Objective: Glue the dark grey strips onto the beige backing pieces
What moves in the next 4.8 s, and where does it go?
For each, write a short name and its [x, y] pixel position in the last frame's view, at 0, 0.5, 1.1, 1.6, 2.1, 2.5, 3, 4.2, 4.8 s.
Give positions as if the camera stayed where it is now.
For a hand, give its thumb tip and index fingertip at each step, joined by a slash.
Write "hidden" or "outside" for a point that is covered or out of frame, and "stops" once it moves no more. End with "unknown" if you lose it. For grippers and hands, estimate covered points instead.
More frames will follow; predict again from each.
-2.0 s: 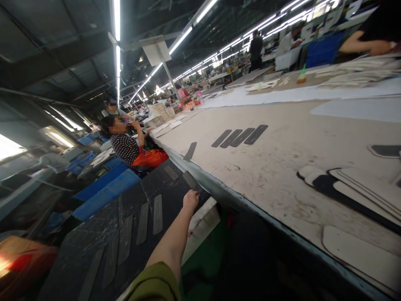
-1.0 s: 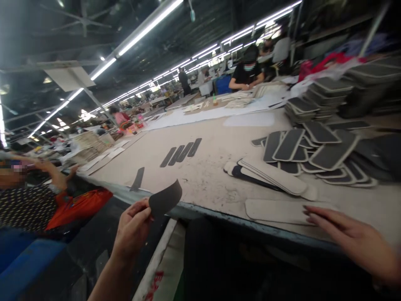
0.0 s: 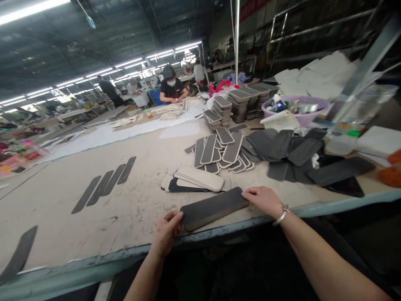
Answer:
beige backing piece: [219, 222] [219, 222] [219, 222] [219, 222] [219, 222] [219, 222] [219, 222] [219, 222] [215, 212]
left hand: [182, 213]/[181, 219] [187, 217]/[185, 225] [187, 219]/[186, 224] [187, 219]/[185, 224] [180, 215]/[180, 216] [191, 222]/[195, 222] [190, 222]/[194, 224] [198, 229]/[190, 209] [189, 224]/[188, 213]
right hand: [244, 192]/[246, 201] [242, 194]/[247, 202] [241, 196]/[248, 202] [241, 196]/[247, 202] [241, 197]/[248, 202] [242, 197]/[248, 200] [212, 228]/[207, 206] [237, 200]/[241, 183] [231, 203]/[231, 208]

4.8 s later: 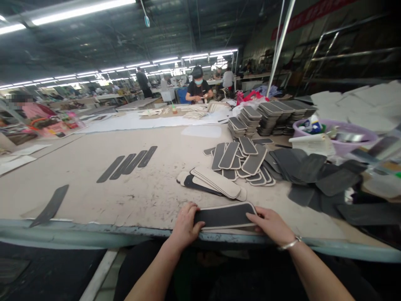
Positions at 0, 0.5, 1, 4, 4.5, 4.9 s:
dark grey strip: [225, 217] [231, 211] [227, 148] stops
beige backing piece: [225, 217] [228, 213] [227, 149] stops
dark grey strip: [52, 205] [52, 205] [52, 205] hidden [212, 195] [221, 200]
beige backing piece: [217, 182] [217, 182] [217, 182] [217, 218] [221, 219] [221, 219]
left hand: [201, 221]/[201, 211] [190, 200]/[190, 194] [188, 195]/[190, 196] unknown
right hand: [248, 213]/[246, 218] [250, 209]/[257, 221] [232, 190]/[239, 179] [248, 217]/[237, 210] [265, 192]/[255, 188] [269, 191]/[263, 192]

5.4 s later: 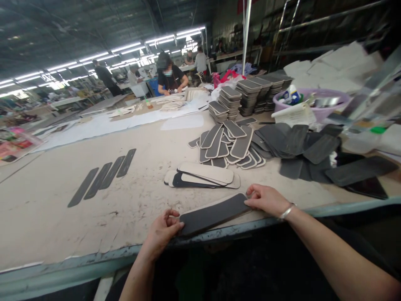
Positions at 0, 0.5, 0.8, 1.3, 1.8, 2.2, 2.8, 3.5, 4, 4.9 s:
beige backing piece: [218, 226] [218, 226] [218, 226] [218, 226] [218, 226] [218, 226] [218, 226] [214, 212] [209, 216] [211, 219]
right hand: [246, 201]/[248, 197] [246, 202]/[249, 201] [246, 203]/[248, 200] [247, 202]/[247, 199] [249, 202]/[247, 197] [247, 203]/[247, 197] [247, 202]/[247, 197] [245, 199]/[249, 194] [224, 209]/[218, 195] [220, 208]/[219, 208]

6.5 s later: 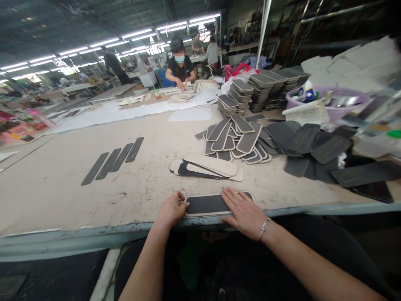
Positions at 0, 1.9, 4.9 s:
dark grey strip: [217, 204] hidden [235, 132]
beige backing piece: [217, 205] hidden [235, 133]
dark grey strip: [134, 150] [134, 150] [149, 140]
beige backing piece: [211, 165] [211, 165] [218, 196]
left hand: [188, 203]/[184, 201] [186, 185]/[180, 174] [138, 157]/[138, 156]

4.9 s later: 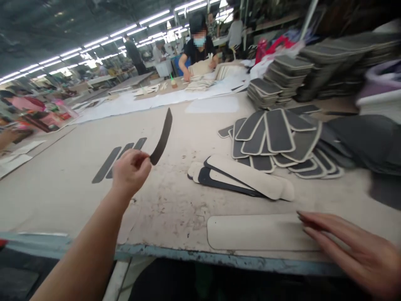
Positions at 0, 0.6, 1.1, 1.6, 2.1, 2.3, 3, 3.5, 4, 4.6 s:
dark grey strip: [164, 137] [341, 293] [300, 254] [278, 249] [269, 241] [269, 240] [269, 240] [269, 240] [282, 248] [275, 249]
beige backing piece: [263, 232] [273, 247] stops
left hand: [149, 161]/[149, 159] [235, 271]/[231, 280] [217, 240]/[217, 243] [222, 232]/[213, 235] [216, 223]/[211, 228] [215, 222]/[211, 228] [214, 222]/[211, 225] [214, 222]/[207, 222] [236, 238]/[234, 220] outside/[272, 232]
right hand: [313, 238]/[304, 219] [356, 221]/[328, 224] [349, 223]/[338, 227] [323, 233]/[328, 245] [315, 233]/[326, 247] [312, 233]/[323, 246] [314, 231]/[325, 246] [312, 232]/[323, 245] [309, 232]/[323, 245] [325, 230]/[314, 210]

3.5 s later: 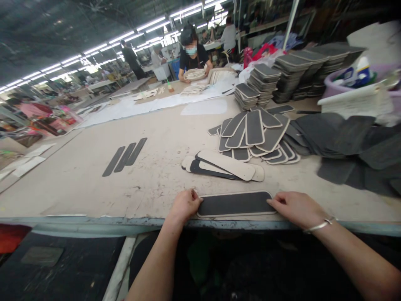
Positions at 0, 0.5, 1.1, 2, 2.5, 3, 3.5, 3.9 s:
dark grey strip: [235, 204] [241, 204] [235, 202] [234, 203] [238, 206] [243, 202] [235, 207] [228, 184]
beige backing piece: [235, 206] [235, 206] [235, 206] [235, 206] [237, 209] [241, 206] [232, 210] [223, 187]
left hand: [201, 199]/[196, 199] [211, 202]/[212, 192] [246, 237]/[239, 200] [215, 211]/[209, 191] [212, 206]/[207, 189] [199, 183]/[199, 177] [193, 174]/[199, 179] [183, 169]/[187, 164]
right hand: [269, 200]/[278, 209] [269, 201]/[279, 210] [270, 193]/[269, 183] [257, 205]/[256, 186] [256, 204]/[254, 194] [273, 202]/[272, 196] [262, 208]/[258, 208] [257, 182]/[257, 180]

